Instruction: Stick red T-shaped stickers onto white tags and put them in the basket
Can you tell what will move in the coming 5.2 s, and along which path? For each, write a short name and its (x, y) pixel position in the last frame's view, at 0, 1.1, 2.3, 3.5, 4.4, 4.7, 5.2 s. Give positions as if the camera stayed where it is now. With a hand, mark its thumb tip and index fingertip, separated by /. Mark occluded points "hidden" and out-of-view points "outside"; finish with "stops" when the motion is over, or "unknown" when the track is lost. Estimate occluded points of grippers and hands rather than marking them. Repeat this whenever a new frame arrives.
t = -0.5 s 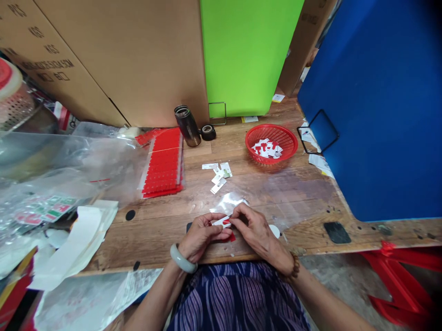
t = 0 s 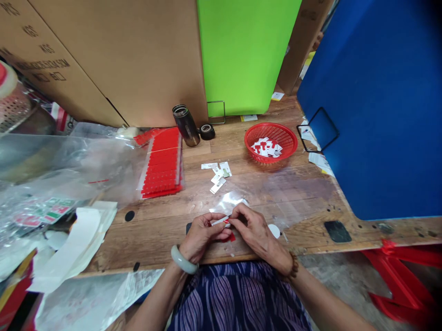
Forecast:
white tag: (218, 186) (218, 186) (218, 186) (218, 186) (212, 182) (207, 186) (219, 214)
left hand: (230, 224)/(226, 218) (226, 225)/(225, 218) (229, 226)/(226, 217) (227, 217)/(221, 210) (224, 215)/(220, 210) (224, 215)/(220, 210) (226, 217)/(224, 215)
right hand: (233, 220)/(234, 222) (237, 217)/(234, 221) (237, 209)/(233, 214) (250, 163)/(248, 162) (217, 186)/(218, 184) (216, 188)/(215, 187) (229, 211)/(228, 209)

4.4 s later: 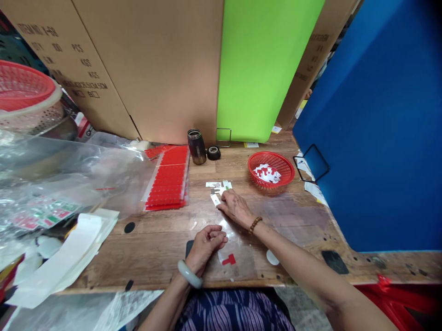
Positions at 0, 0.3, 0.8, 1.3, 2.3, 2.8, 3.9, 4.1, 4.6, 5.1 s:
white tag: (215, 200) (211, 203) (222, 233) (223, 232) (222, 230) (223, 236) (227, 243) stops
red T-shaped sticker: (229, 260) (229, 260) (229, 260) (227, 260) (226, 263) (237, 253) (231, 243) stops
left hand: (228, 234)/(222, 229) (228, 235)/(222, 229) (229, 236)/(226, 235) (226, 231)/(223, 231) (226, 233)/(222, 229) (225, 238)/(225, 232) (230, 246)/(231, 238) (229, 246)/(232, 239) (230, 243)/(232, 238) (234, 244)/(230, 237)
right hand: (220, 204)/(222, 203) (219, 206)/(218, 205) (232, 230)/(231, 229) (236, 259)/(232, 261) (237, 267)/(236, 274) (243, 252)/(245, 253) (240, 242)/(240, 244) stops

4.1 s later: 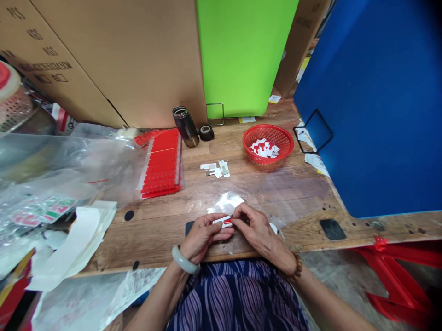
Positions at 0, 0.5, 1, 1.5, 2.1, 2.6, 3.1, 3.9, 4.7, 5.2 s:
white tag: (222, 222) (223, 222) (222, 220) (223, 219) (222, 221) (222, 221) (225, 221) (241, 243) (266, 289) (262, 273)
red T-shaped sticker: (227, 222) (227, 221) (227, 220) (229, 219) (229, 220) (229, 220) (233, 221) (254, 248) (282, 304) (271, 281)
left hand: (226, 224)/(228, 218) (226, 221)/(228, 217) (230, 222)/(226, 216) (230, 222)/(227, 216) (228, 224)/(227, 218) (228, 225)/(226, 218) (230, 225)/(228, 217) (254, 246)/(246, 239) (286, 304)/(274, 281) (259, 271)/(254, 253)
right hand: (235, 219)/(235, 222) (235, 218)/(236, 222) (235, 219)/(234, 222) (238, 216)/(236, 220) (237, 217)/(235, 220) (237, 217)/(235, 220) (242, 213)/(243, 203) (253, 242)/(254, 244) (282, 294)/(276, 281) (273, 275)/(272, 268)

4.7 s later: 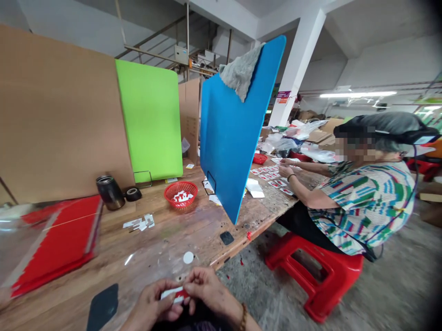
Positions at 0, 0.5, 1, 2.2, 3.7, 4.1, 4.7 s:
white tag: (173, 295) (173, 289) (186, 199) hidden hidden hidden hidden
clear plastic backing sheet: (164, 265) (164, 265) (164, 265) (156, 273) outside outside outside
left hand: (183, 290)/(183, 290) (168, 282)/(171, 281) (144, 269)/(148, 273) (137, 266)/(135, 263) outside outside outside
right hand: (182, 286)/(185, 289) (179, 280)/(183, 281) (182, 202)/(182, 199) (167, 300)/(162, 302) unknown

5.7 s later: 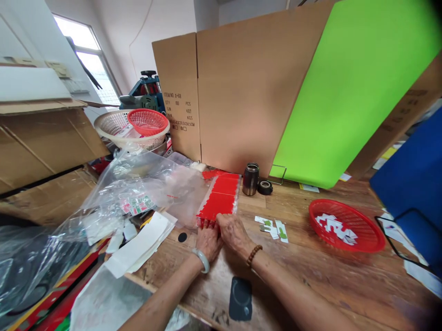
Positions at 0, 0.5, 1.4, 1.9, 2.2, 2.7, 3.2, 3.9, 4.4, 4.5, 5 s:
sheet of red T-shaped stickers: (220, 197) (224, 223) (264, 292) (271, 287) (267, 287) (268, 288) (266, 292) stops
white tag with green print: (282, 231) (282, 231) (282, 231) (282, 231) (282, 231) (282, 231) (279, 233) (300, 299) (318, 322) (316, 308) (338, 310)
right hand: (223, 222)/(219, 226) (244, 262)/(238, 272) outside outside/(336, 321) (340, 305)/(322, 293) (307, 257)/(300, 249) (283, 240)/(283, 241) (320, 300)/(323, 306) outside outside outside

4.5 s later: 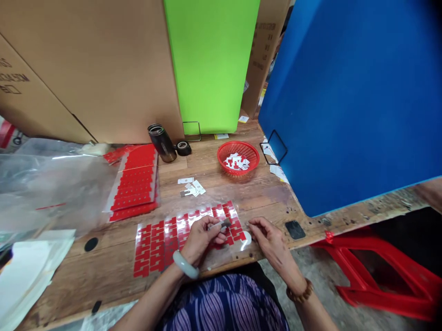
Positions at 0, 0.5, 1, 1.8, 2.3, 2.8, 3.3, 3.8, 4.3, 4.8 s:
white tag with green print: (220, 225) (236, 216) (234, 217) (235, 217) (225, 228) (215, 240) stops
red T-shaped sticker: hidden hidden hidden (240, 249) (239, 229) (221, 240) stops
left hand: (226, 224)/(221, 226) (241, 217)/(237, 216) (239, 219)/(236, 216) (238, 218)/(236, 213) (230, 234)/(227, 225) (222, 248)/(219, 236) (224, 249)/(222, 235) stops
right hand: (250, 226)/(247, 227) (247, 234)/(241, 237) (247, 235)/(242, 235) (250, 245)/(248, 251) (248, 228)/(249, 230) (229, 237)/(230, 242) stops

